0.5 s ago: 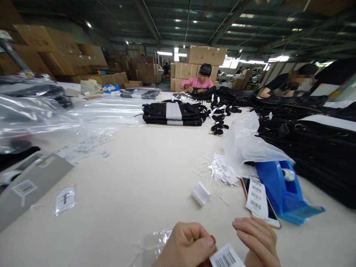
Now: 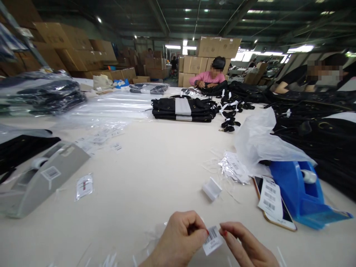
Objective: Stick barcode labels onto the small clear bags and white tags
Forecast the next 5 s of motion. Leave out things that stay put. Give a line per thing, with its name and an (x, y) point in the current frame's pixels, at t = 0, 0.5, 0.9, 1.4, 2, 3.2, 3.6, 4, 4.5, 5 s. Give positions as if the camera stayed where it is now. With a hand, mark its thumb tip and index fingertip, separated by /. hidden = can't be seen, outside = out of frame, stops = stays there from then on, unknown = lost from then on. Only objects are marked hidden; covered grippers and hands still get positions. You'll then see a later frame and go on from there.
white barcode label: (211, 240) (208, 209) (215, 212) (198, 229) (195, 231) hidden hidden hidden (194, 230) (174, 234)
white tag in small clear bag: (161, 233) (161, 233) (189, 229) (186, 229) (186, 228) hidden hidden hidden (189, 230) (174, 234)
left hand: (208, 234)/(208, 240) (199, 229)/(210, 214) (185, 226)/(188, 209) (183, 246)/(190, 247) (182, 245)/(190, 241) unknown

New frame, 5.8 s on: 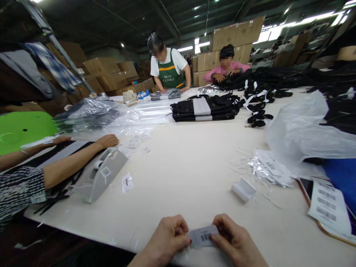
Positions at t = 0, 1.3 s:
white barcode label: (205, 236) (220, 236)
white tag in small clear bag: (202, 237) (217, 237)
left hand: (188, 243)/(187, 238) (215, 248)/(210, 247)
right hand: (212, 234)/(215, 234) (229, 232)/(223, 229)

